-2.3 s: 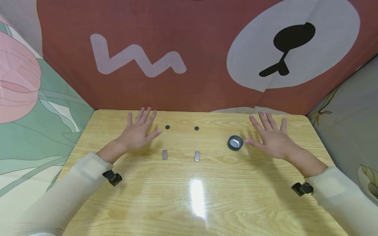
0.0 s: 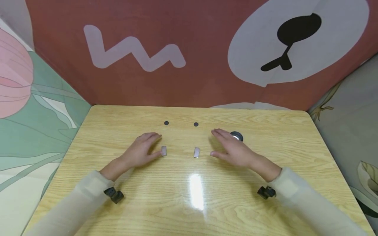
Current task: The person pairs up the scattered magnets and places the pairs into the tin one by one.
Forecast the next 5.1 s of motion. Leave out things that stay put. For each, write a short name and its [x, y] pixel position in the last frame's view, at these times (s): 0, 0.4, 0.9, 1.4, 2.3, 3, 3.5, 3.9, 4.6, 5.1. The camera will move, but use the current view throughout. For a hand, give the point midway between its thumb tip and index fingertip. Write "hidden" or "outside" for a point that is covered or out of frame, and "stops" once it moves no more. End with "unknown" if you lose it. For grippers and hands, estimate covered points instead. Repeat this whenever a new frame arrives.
rectangular silver magnet: [164, 151] [164, 151] [164, 151] [164, 151] [164, 151] [165, 150] [168, 149] [168, 149] [170, 148] [173, 147]
left hand: [163, 144] [165, 147] [165, 149] [165, 150] [165, 151] [166, 150] [169, 149] [170, 149] [171, 148] [174, 148]
right hand: [213, 142] [208, 146] [202, 151] [200, 153] [199, 154] [199, 153] [198, 153] [197, 152] [197, 150] [196, 149]

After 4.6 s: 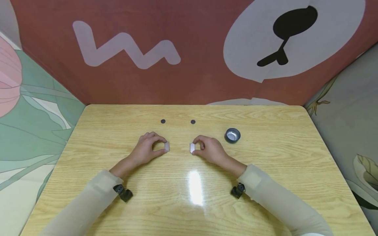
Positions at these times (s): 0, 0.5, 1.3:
left hand: [168, 147] [171, 146] [176, 145]

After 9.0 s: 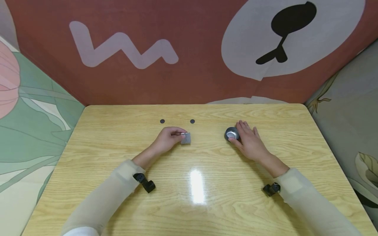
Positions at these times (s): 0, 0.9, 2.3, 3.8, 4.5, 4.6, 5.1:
rectangular silver magnet: [184, 138] [195, 128] [227, 128] [230, 130] [231, 132] stops
rectangular silver magnet: [188, 138] [200, 128] [232, 127] [233, 130] [234, 133] stops
left hand: [188, 135] [199, 125] [232, 124] [234, 130] stops

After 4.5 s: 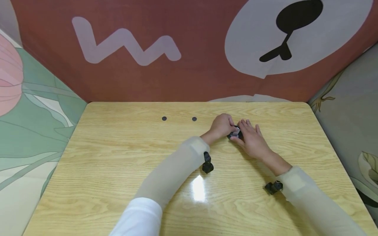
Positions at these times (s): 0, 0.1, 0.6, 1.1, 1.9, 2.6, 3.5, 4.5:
left hand: [237, 129] [237, 129] [237, 128] [235, 123] [228, 114] [209, 108] [182, 109] [164, 113]

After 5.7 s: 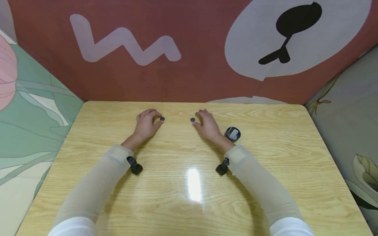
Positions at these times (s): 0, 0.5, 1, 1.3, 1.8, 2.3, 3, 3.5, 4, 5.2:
round black magnet: [162, 119] [162, 119] [163, 119] [163, 119] [169, 119] [171, 119] [177, 121] [184, 122] stops
left hand: [163, 119] [164, 120] [164, 120] [165, 120] [169, 120] [173, 121] [179, 122] [186, 122] stops

